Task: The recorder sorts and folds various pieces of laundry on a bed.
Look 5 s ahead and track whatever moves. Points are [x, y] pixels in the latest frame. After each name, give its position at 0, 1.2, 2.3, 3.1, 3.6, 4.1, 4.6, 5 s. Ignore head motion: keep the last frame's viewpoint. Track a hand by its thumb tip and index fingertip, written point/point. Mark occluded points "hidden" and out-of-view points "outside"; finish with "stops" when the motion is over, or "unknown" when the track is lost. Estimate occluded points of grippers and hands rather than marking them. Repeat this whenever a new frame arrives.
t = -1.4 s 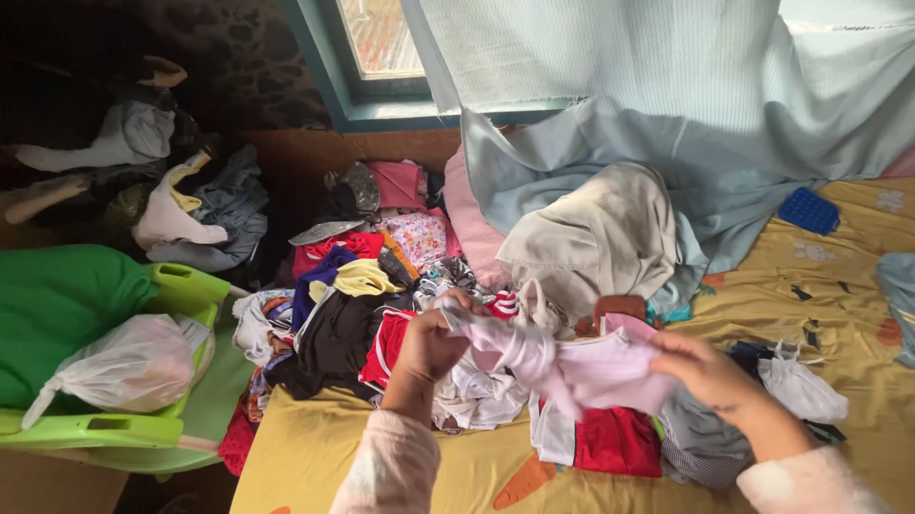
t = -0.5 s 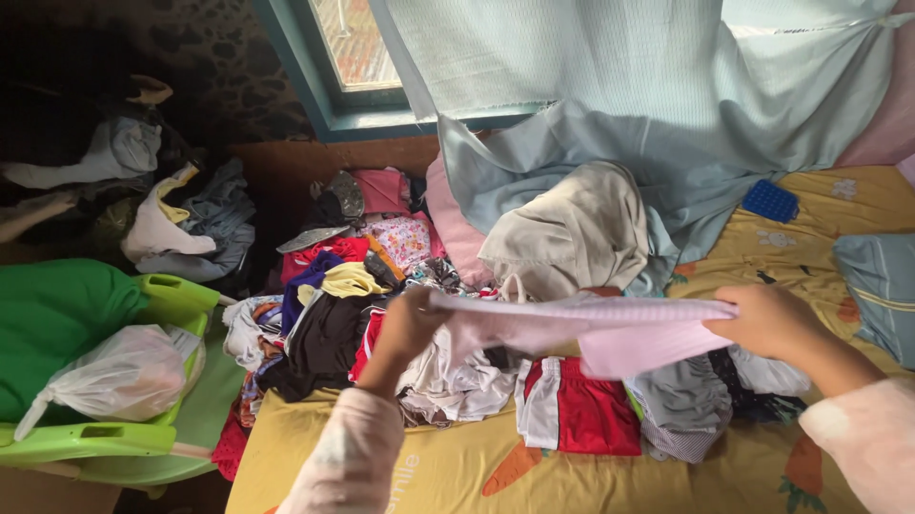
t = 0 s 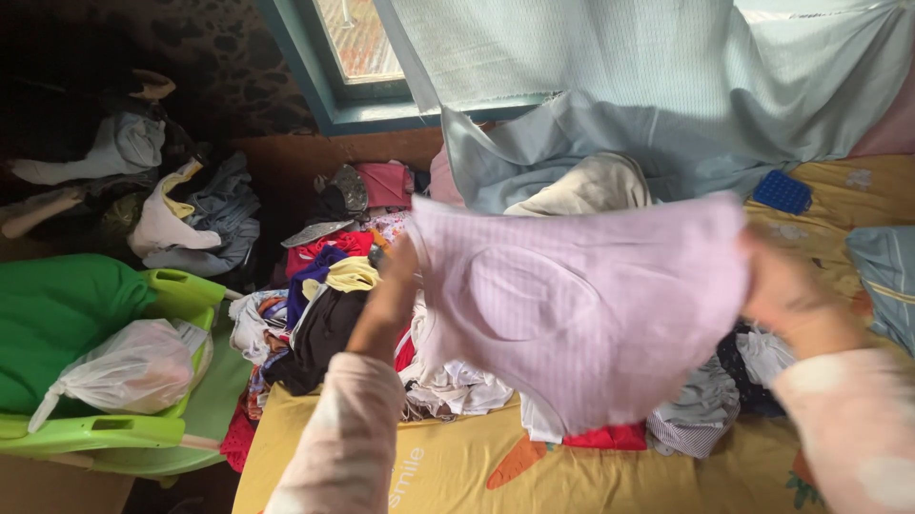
lilac ribbed top: [579, 307] [559, 313] [540, 429] [577, 429] [612, 434] [620, 441] [592, 404] [575, 440]
left hand: [418, 261]/[434, 256] [388, 263]/[397, 266] [429, 408]/[428, 411] [506, 397]/[532, 390] [535, 385]/[563, 381] [609, 438]/[610, 456] [570, 435]/[561, 435] [574, 436]/[561, 448]
right hand: [740, 227]/[697, 233] [692, 274]/[686, 261] [608, 416]/[615, 407] [624, 415]/[618, 411] [647, 410]/[634, 401] [652, 418]/[611, 432] [609, 395]/[608, 391] [582, 405]/[593, 395]

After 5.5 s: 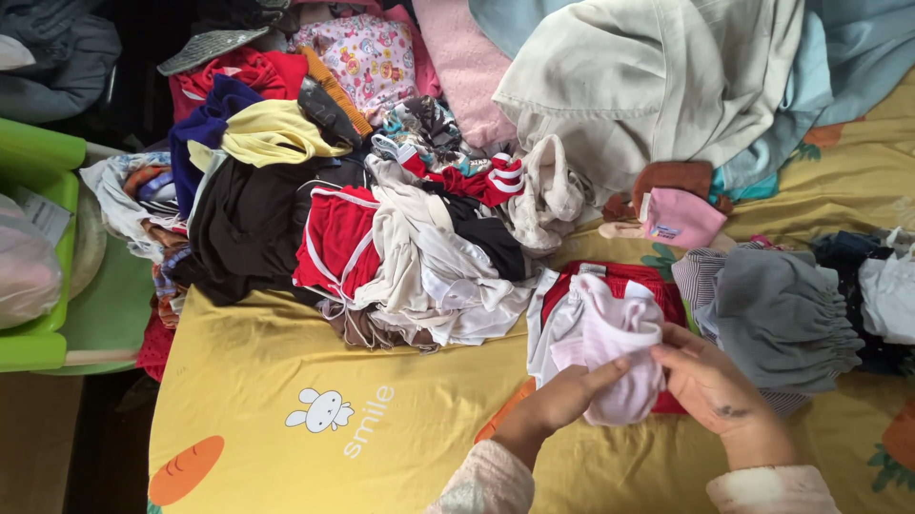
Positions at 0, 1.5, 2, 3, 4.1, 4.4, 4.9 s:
white garment with buttoned pockets: [457, 281] [458, 279] [452, 305] outside outside outside outside
left hand: [623, 366]/[621, 398] [460, 278]/[414, 266] [452, 266]/[445, 251] outside [230, 174]/[257, 164] [223, 215]/[283, 198] [244, 150]/[235, 94]
right hand: [661, 346]/[645, 327] [654, 378]/[656, 363] [554, 391]/[559, 362] [637, 388]/[647, 310] outside unknown

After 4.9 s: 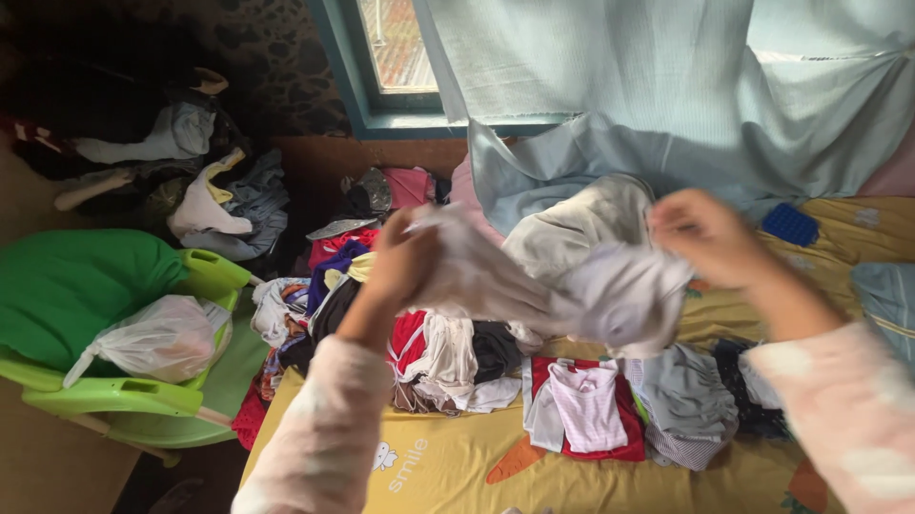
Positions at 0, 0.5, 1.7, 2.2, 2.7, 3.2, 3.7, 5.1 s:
white garment with buttoned pockets: [543, 290] [555, 264] [545, 295] [573, 303] [559, 249] [589, 281] [551, 306] [648, 318]
left hand: [433, 230]/[432, 219] [552, 218]/[533, 182] [522, 197]/[530, 191] [539, 270]/[533, 241] [474, 144]/[484, 141] [560, 298]/[557, 238] [577, 217]/[568, 240] [393, 274]/[397, 274]
right hand: [653, 238]/[652, 220] [585, 230]/[580, 217] [617, 235]/[607, 204] [593, 235]/[600, 221] [657, 232]/[618, 225] [603, 210]/[594, 175] [580, 239]/[584, 203] [885, 229]/[872, 207]

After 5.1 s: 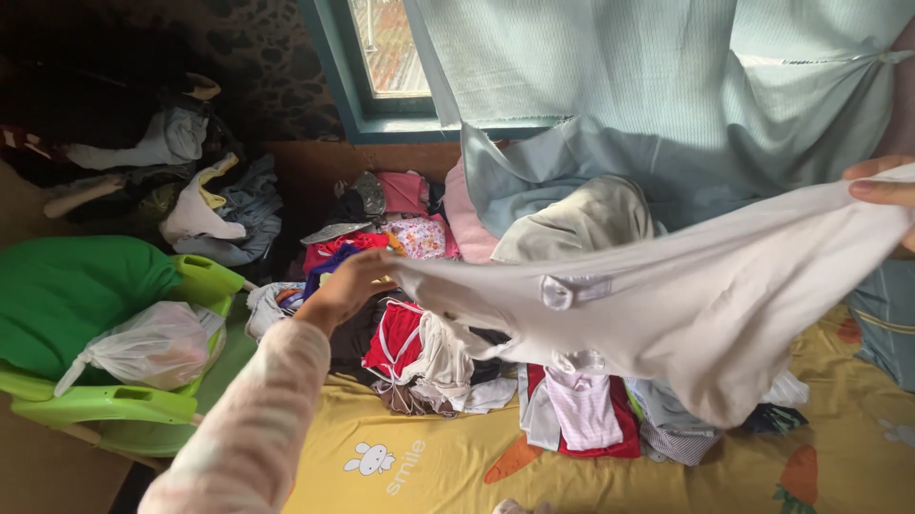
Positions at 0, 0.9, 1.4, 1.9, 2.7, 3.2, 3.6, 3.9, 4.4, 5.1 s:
white garment with buttoned pockets: [643, 307] [555, 252] [497, 314] [520, 306] [506, 414] [488, 405] [492, 393] [568, 376] stops
cream ribbed top: [445, 361] [445, 361] [445, 361] [445, 361] [445, 361] [445, 361] [445, 361] [445, 361] [445, 361] [440, 287]
left hand: [391, 268]/[395, 269] [277, 225]/[267, 226] [293, 213]/[299, 231] [341, 264]/[335, 270] [362, 412]/[347, 431] [486, 429]/[495, 443] [476, 404]/[485, 388] [529, 387]/[541, 368] [554, 391]/[550, 395] [442, 352]/[420, 343]
right hand: [871, 216]/[858, 196] [816, 193]/[811, 197] [660, 267]/[624, 277] [662, 257]/[651, 242] [627, 422]/[632, 417] [505, 388]/[505, 369] [527, 376]/[526, 381] [613, 368]/[594, 391] [597, 376]/[582, 375] [558, 411]/[562, 383]

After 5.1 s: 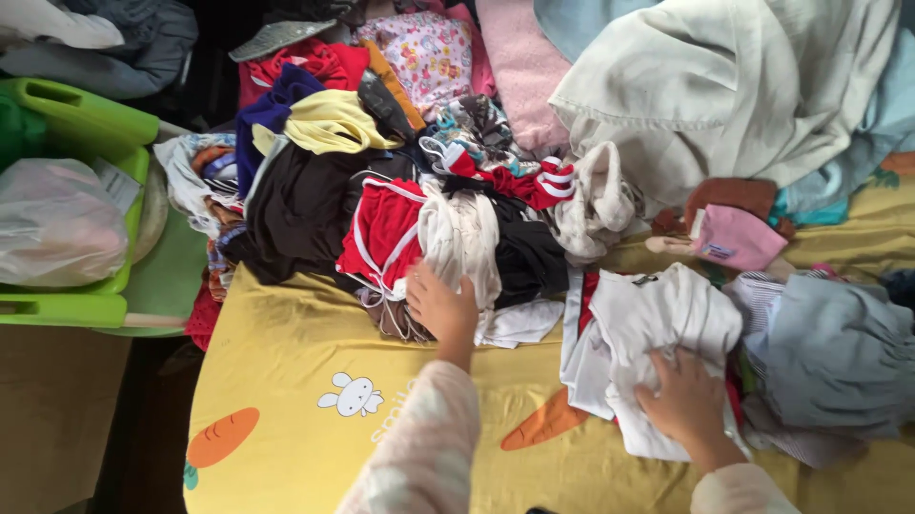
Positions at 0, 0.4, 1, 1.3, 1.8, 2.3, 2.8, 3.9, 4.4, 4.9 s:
white garment with buttoned pockets: [665, 343] [690, 448] stops
cream ribbed top: [460, 250] [496, 316] [705, 321] [884, 269] outside [862, 401] [820, 381] [693, 352] [695, 382] [695, 382]
white top with black trim: hidden [477, 248] [477, 248] [477, 248] [477, 248] [477, 248] [477, 248] [477, 248] [477, 248] [662, 396]
left hand: [469, 282]/[434, 265] [518, 407]/[513, 385] [672, 391]/[666, 298] [723, 221]/[670, 184] [691, 128]/[625, 115] outside outside [547, 316]/[540, 289] [549, 338]/[544, 300] outside/[687, 495]
right hand: [639, 385]/[654, 344] [585, 349]/[572, 340] [783, 327]/[772, 272] outside unknown

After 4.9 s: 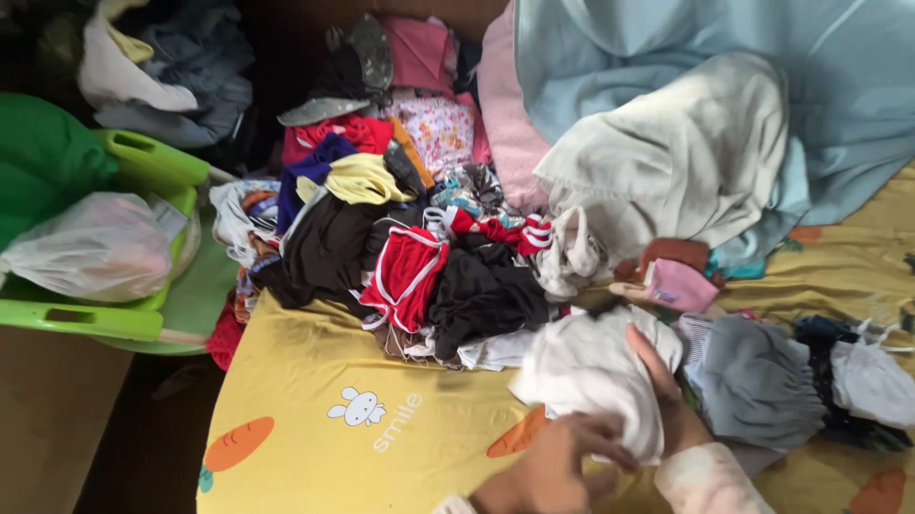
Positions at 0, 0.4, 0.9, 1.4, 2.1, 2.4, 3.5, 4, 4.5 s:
white top with black trim: [593, 374] [640, 364] [751, 312] [789, 281] [741, 343] [649, 201] [680, 254] [632, 233] [658, 223]
left hand: [597, 471]/[615, 454] [590, 373]/[607, 373] [618, 273]/[616, 249] [620, 130]/[609, 162] outside [442, 95]/outside [488, 118]/[530, 72] [441, 84]/[458, 105] [387, 59]/[401, 101]
right hand: [610, 343]/[581, 346] [680, 354]/[646, 344] outside outside [740, 253]/[820, 215] [794, 259]/[799, 243] outside [911, 333]/[872, 284] outside

